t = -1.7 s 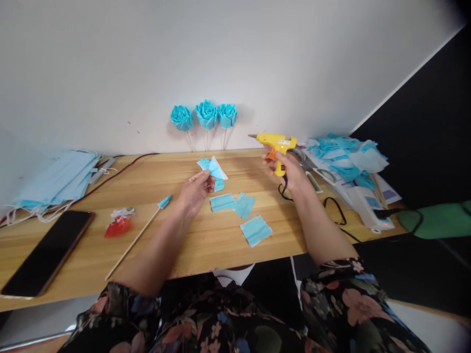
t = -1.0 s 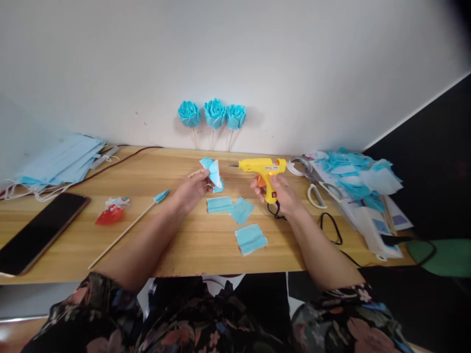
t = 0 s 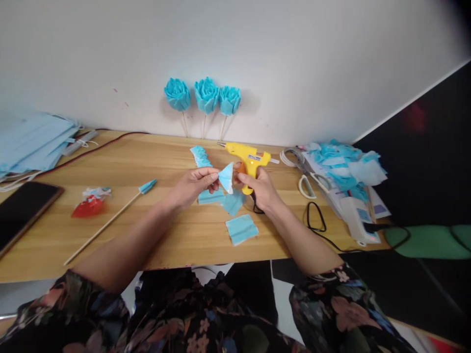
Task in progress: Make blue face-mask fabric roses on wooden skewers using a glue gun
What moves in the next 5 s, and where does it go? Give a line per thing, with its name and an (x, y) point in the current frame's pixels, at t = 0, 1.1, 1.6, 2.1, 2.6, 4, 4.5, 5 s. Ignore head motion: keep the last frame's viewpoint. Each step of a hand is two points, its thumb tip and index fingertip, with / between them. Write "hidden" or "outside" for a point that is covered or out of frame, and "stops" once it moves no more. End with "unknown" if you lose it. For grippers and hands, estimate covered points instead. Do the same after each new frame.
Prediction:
yellow hot glue gun: (249, 159) (251, 160) (246, 169) (243, 169) (242, 171) (240, 172) (242, 171) (250, 164)
folded blue mask-fabric petal: (226, 178) (221, 174) (207, 163) (206, 163) (207, 162) (205, 160) stops
left hand: (222, 176)/(221, 182) (221, 174)/(215, 181) (205, 161)/(202, 167) (204, 163)/(201, 167) (203, 162)/(200, 168) (202, 160)/(199, 166) stops
right hand: (237, 174)/(237, 167) (239, 171)/(238, 166) (248, 172)/(238, 182) (246, 172)/(240, 185) (245, 173)/(241, 186) (243, 175)/(242, 189) (244, 174)/(242, 188) (257, 164)/(240, 171)

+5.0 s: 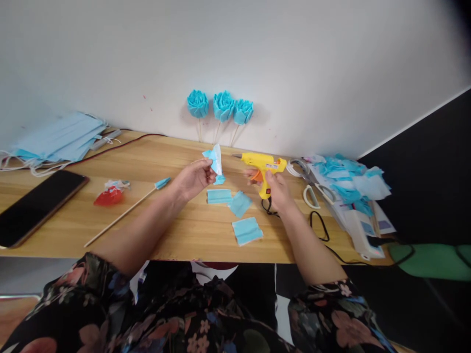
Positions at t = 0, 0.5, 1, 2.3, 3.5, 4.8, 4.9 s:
yellow hot glue gun: (264, 165) (276, 166) stops
folded blue mask-fabric petal: (216, 160) (221, 162) (222, 162) (229, 170) stops
left hand: (214, 160)/(209, 166) (219, 164)/(213, 169) (222, 163)/(213, 170) (229, 172)/(223, 178) (230, 174)/(220, 183) (233, 181)/(227, 180) (232, 181)/(226, 180)
right hand: (266, 169)/(249, 175) (270, 161)/(271, 169) (295, 164)/(293, 159) (236, 181)/(234, 181) (236, 177)/(238, 178) stops

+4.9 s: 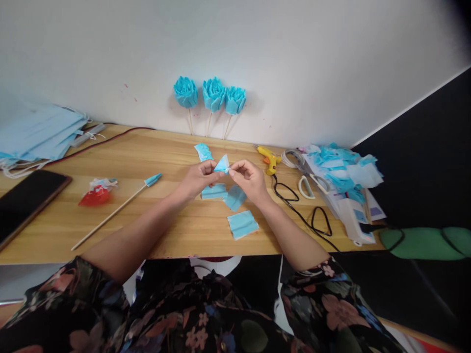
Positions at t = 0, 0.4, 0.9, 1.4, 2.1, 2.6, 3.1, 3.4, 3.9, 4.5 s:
left hand: (226, 175)/(220, 174) (223, 174)/(219, 174) (223, 170)/(216, 170) (226, 173)/(220, 166) (222, 170)/(226, 167) (223, 171)/(226, 167) (227, 173)/(226, 169) (222, 169)/(218, 168) stops

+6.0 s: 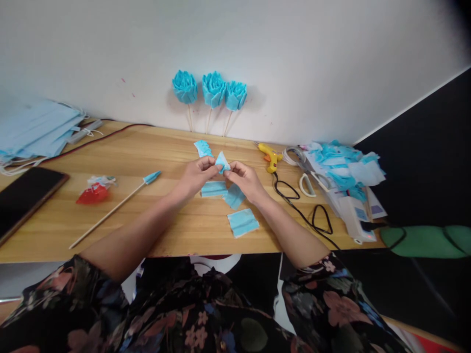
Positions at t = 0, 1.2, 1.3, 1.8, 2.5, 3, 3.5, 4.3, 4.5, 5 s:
folded blue mask-fabric petal: (222, 163) (227, 174) (226, 173) (228, 171) (226, 171) (223, 165) (224, 165) (224, 167) (225, 171) (223, 171)
left hand: (225, 167)/(219, 169) (228, 181)/(215, 183) (229, 181)/(218, 183) (231, 180)/(226, 176) (224, 173)/(220, 181) (220, 168)/(216, 175) (224, 169)/(217, 177) (224, 174)/(219, 177) (227, 177)/(219, 181) (225, 173)/(218, 179)
right hand: (223, 172)/(226, 174) (228, 168)/(227, 166) (230, 166)/(230, 168) (234, 162)/(234, 164) (232, 164)/(232, 165) (230, 169)/(228, 151) (227, 172)/(225, 152) (230, 166)/(226, 156) (228, 168)/(227, 165) (229, 168)/(226, 166)

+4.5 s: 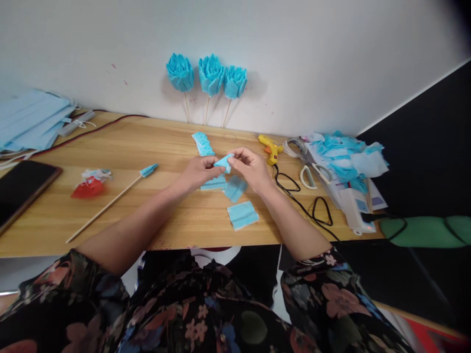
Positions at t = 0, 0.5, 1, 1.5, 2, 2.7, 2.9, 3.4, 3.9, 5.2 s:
left hand: (226, 169)/(218, 173) (224, 165)/(217, 171) (222, 163)/(217, 169) (219, 161)/(213, 167) (222, 164)/(217, 169) (221, 163)/(216, 169) (221, 162)/(215, 169) (220, 160)/(212, 168) (220, 160)/(211, 168) (220, 156)/(215, 164)
right hand: (227, 159)/(226, 156) (228, 160)/(225, 158) (233, 160)/(222, 159) (233, 159)/(225, 147) (232, 157)/(231, 150) (229, 158)/(230, 162) (229, 158)/(229, 161) (229, 159)/(224, 163) (229, 160)/(223, 163) (233, 154)/(229, 146)

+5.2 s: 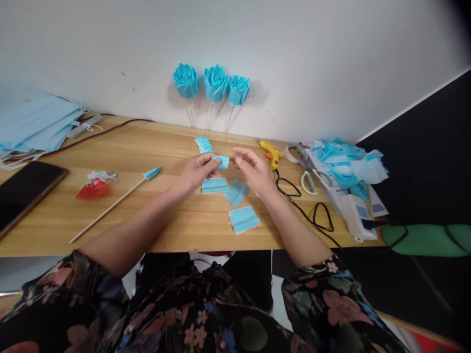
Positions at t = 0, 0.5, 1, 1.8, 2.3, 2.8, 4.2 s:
right hand: (235, 159)/(231, 151) (231, 165)/(225, 157) (229, 168)/(224, 159) (229, 168)/(224, 155) (230, 165)/(226, 154) (230, 165)/(224, 155) (226, 171)/(222, 156)

